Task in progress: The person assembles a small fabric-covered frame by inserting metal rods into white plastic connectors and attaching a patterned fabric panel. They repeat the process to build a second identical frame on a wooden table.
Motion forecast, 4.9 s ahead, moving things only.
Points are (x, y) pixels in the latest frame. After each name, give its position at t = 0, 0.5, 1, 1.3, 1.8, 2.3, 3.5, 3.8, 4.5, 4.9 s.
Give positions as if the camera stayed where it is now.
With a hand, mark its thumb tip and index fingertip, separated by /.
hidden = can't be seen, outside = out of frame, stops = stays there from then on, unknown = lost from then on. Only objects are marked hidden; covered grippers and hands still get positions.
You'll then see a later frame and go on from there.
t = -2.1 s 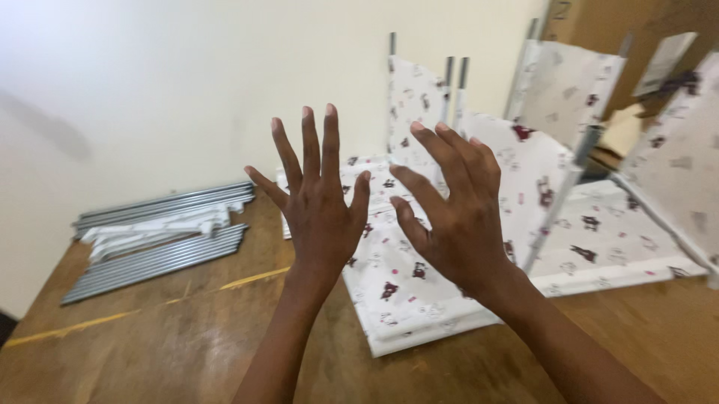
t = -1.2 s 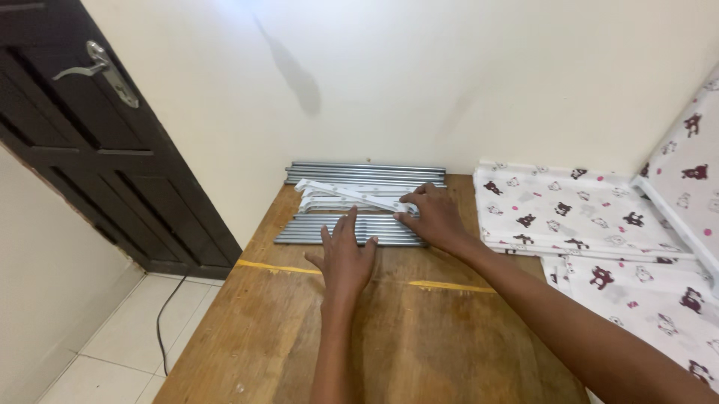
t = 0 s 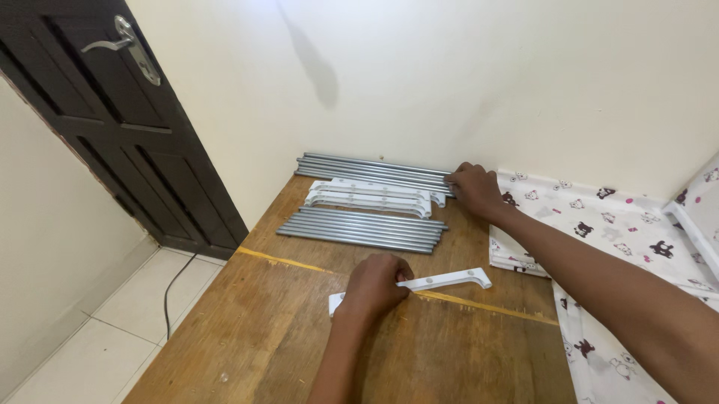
long metal rod: hidden hidden (407, 142) (432, 139) (542, 186) (569, 171) (499, 153) (502, 146) (488, 135) (490, 120)
left hand: (405, 290)/(408, 282) (409, 279)/(405, 275) (440, 253)/(427, 226) (497, 236)/(487, 227) (501, 292)/(495, 266) (436, 288)/(434, 286) (494, 218)/(483, 209) (439, 281)/(435, 269) (395, 290)/(393, 281) (396, 293)/(395, 285)
right hand: (455, 186)/(448, 182) (452, 182)/(454, 183) (486, 210)/(487, 210) (496, 255)/(483, 244) (512, 236)/(513, 246) (502, 241)/(499, 238) (486, 248)/(480, 238) (479, 247)/(479, 240) (456, 183)/(452, 168) (447, 179)/(445, 175)

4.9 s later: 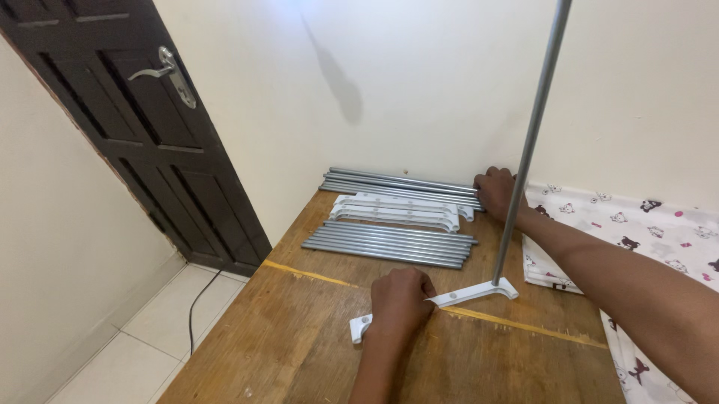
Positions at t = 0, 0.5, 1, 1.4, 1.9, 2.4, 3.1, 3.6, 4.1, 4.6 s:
white plastic connector bar: (434, 302) (447, 301) (454, 298) (461, 300) (461, 300) (454, 309) (454, 309) (468, 283) (466, 277) (464, 277)
long metal rod: (534, 129) (542, 137) (515, 135) (535, 127) (538, 126) (530, 138) (530, 138) (550, 121) (537, 124) (529, 132)
long metal rod: hidden (608, 90) (638, 136) (603, 148) (534, 149) (493, 156) (479, 160) (513, 132) (504, 133) (501, 142)
left hand: (433, 307)/(432, 299) (447, 303)/(444, 296) (454, 301)/(446, 297) (462, 302)/(452, 295) (461, 304)/(453, 298) (483, 248)/(478, 234) (478, 260)/(470, 252) (429, 322)/(430, 305) (427, 316)/(426, 300) (428, 314)/(428, 299)
right hand: (480, 192)/(478, 188) (532, 204)/(544, 202) (538, 245)/(544, 243) (494, 280)/(497, 275) (474, 272)/(480, 267) (470, 274)/(471, 269) (466, 290)/(465, 278) (479, 256)/(488, 250) (504, 182)/(503, 180) (476, 197)/(478, 196)

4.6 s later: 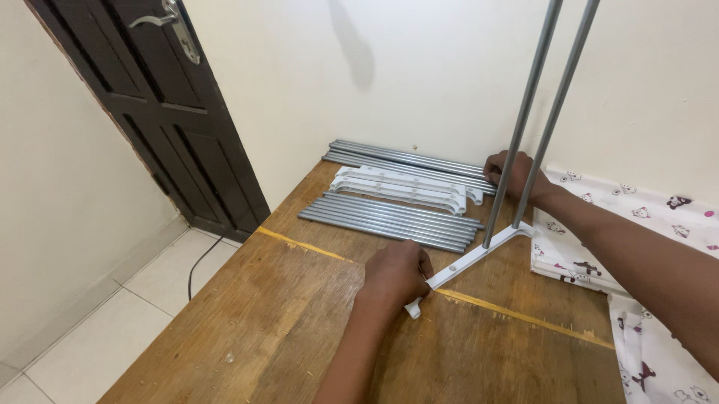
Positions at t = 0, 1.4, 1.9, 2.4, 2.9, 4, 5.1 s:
long metal rod: (558, 101) (568, 97) (571, 100) (569, 99) (563, 112) (558, 97) (550, 114)
long metal rod: (524, 112) (524, 106) (519, 109) (526, 111) (526, 120) (518, 107) (519, 126)
long metal rod: hidden (544, 127) (525, 131) (513, 128) (477, 135) (475, 119) (483, 136)
short metal rod: hidden (377, 229) (375, 246) (380, 236) hidden hidden hidden
left hand: (426, 295)/(427, 280) (432, 296)/(418, 248) (434, 299)/(407, 243) (435, 301)/(411, 259) (467, 234)/(460, 208) (430, 291)/(430, 277) (427, 291)/(429, 275)
right hand: (489, 177)/(491, 176) (509, 254)/(517, 253) (484, 254)/(492, 253) (462, 248)/(467, 249) (456, 251)/(460, 247) (458, 256)/(456, 255) (492, 175)/(496, 171)

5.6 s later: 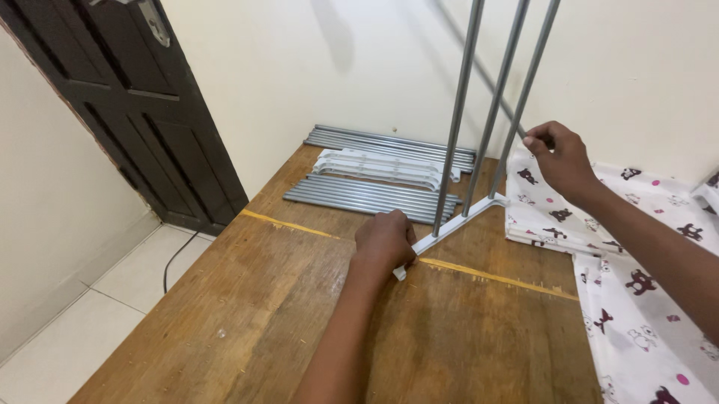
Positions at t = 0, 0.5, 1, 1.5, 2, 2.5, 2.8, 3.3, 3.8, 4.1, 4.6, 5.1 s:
white plastic connector bar: (449, 227) (450, 232) (445, 230) (450, 230) (453, 232) (453, 232) (453, 232) (454, 231) (332, 220) (253, 248) (218, 281) (229, 286)
long metal rod: (528, 84) (528, 100) (521, 93) (527, 99) (530, 98) (530, 98) (530, 98) (516, 74) (419, 53) (355, 132) (331, 195) (335, 202)
long metal rod: (497, 95) (492, 110) (487, 102) (494, 107) (495, 109) (495, 109) (495, 109) (495, 81) (443, 81) (372, 164) (345, 224) (345, 233)
long metal rod: (458, 107) (451, 123) (445, 113) (452, 117) (453, 122) (453, 122) (453, 122) (480, 88) (477, 129) (388, 207) (353, 265) (356, 270)
long metal rod: (474, 62) (598, 137) (443, 125) (448, 131) (414, 132) (403, 135) (403, 131) (461, 107) (521, 174) (409, 256) (369, 314) (375, 315)
bear-patterned white fabric panel: (612, 211) (612, 211) (612, 211) (612, 211) (612, 211) (612, 211) (612, 211) (612, 211) (612, 211) (612, 211) (633, 210) (580, 220)
left hand: (407, 266)/(409, 252) (413, 268)/(396, 250) (409, 268)/(389, 255) (388, 275)/(383, 261) (393, 216)/(397, 201) (415, 182)/(408, 175) (415, 184)/(408, 176) (401, 214)/(401, 222) (317, 165)/(333, 174) (246, 189)/(268, 203) (225, 226)/(238, 250) (260, 234)/(235, 240)
right hand: (526, 142)/(527, 143) (513, 196)/(522, 184) (405, 244)/(406, 239) (403, 247)/(413, 244) (402, 248)/(407, 245) (398, 256)/(405, 251) (399, 258)/(409, 252) (426, 248)/(434, 248) (473, 246)/(465, 221) (531, 233)/(534, 228) (562, 170)/(564, 168) (500, 231)/(495, 228)

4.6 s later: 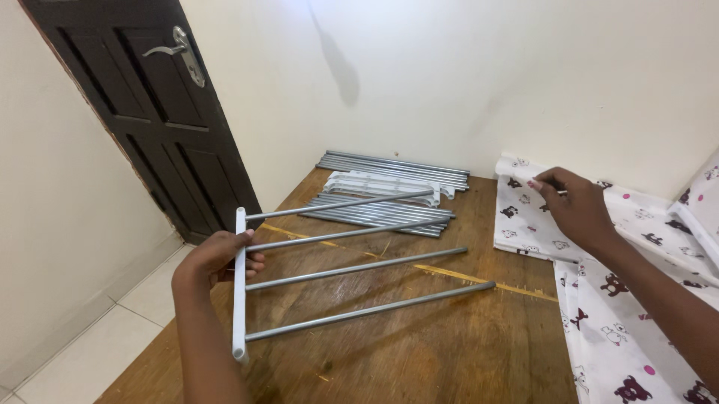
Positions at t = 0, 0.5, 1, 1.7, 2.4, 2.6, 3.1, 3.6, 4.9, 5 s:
white plastic connector bar: (239, 281) (248, 287) (238, 293) (238, 293) (241, 292) (241, 290) (243, 286) (252, 283) (258, 273) (261, 271)
long metal rod: (339, 205) (343, 212) (339, 210) (345, 210) (351, 208) (351, 209) (350, 210) (354, 218) (365, 219) (368, 219)
long metal rod: (351, 232) (351, 241) (346, 240) (346, 240) (351, 245) (352, 246) (352, 245) (358, 246) (367, 243) (370, 244)
long metal rod: (357, 268) (360, 273) (353, 274) (353, 274) (358, 285) (358, 285) (358, 284) (362, 281) (369, 270) (372, 270)
long metal rod: (371, 311) (376, 313) (362, 314) (362, 314) (369, 330) (368, 331) (368, 329) (371, 323) (370, 301) (371, 301)
bear-patterned white fabric panel: (595, 219) (543, 224) (533, 250) (536, 241) (532, 226) (535, 224) (531, 234) (560, 244) (572, 232) (573, 233)
left hand: (249, 231)/(259, 253) (278, 239)/(256, 245) (400, 200)/(386, 185) (393, 204)/(398, 198) (393, 202)/(406, 199) (395, 206)/(407, 202) (399, 202)/(409, 200) (447, 264)/(439, 252) (457, 296)/(477, 281) (473, 292)/(473, 285)
right hand: (534, 185)/(537, 184) (479, 234)/(477, 233) (449, 212)/(445, 205) (449, 195)/(450, 195) (445, 187)/(439, 187) (447, 188)/(440, 188) (440, 196)/(434, 190) (486, 290)/(473, 272) (526, 275)/(525, 268) (532, 270)/(531, 268)

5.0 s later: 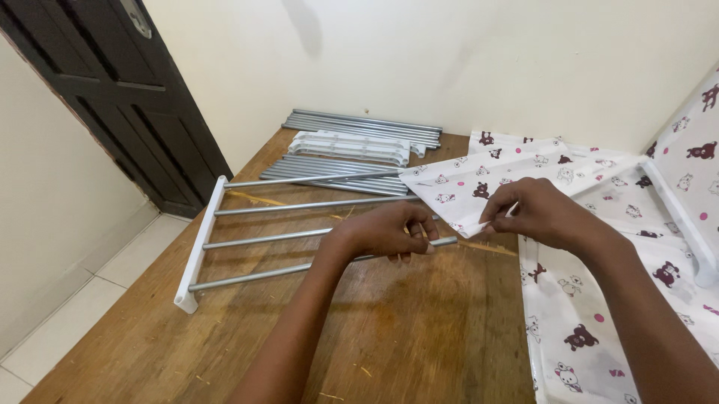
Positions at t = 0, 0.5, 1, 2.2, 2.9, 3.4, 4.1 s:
white plastic connector bar: (202, 239) (208, 237) (205, 236) (224, 208) (230, 200) (236, 202) (253, 196)
long metal rod: (318, 180) (322, 178) (317, 174) (331, 150) (341, 144) (344, 149) (353, 145)
long metal rod: (321, 205) (325, 203) (322, 198) (333, 176) (342, 171) (345, 175) (350, 172)
long metal rod: (325, 232) (328, 230) (326, 229) (337, 206) (346, 204) (348, 206) (350, 210)
long metal rod: (326, 264) (332, 260) (330, 264) (348, 247) (357, 246) (358, 249) (358, 257)
bear-patterned white fabric panel: (522, 185) (526, 186) (523, 198) (530, 187) (535, 193) (526, 205) (510, 213)
left hand: (428, 250)/(429, 243) (432, 248)/(432, 240) (426, 250)/(422, 239) (215, 200)/(219, 212) (219, 192)/(226, 201) (224, 193)/(233, 205) (242, 189)/(245, 202)
right hand: (489, 226)/(488, 224) (480, 237)/(478, 232) (458, 251)/(454, 239) (423, 182)/(439, 184) (443, 195)/(468, 198) (436, 219)/(461, 223) (417, 191)/(439, 191)

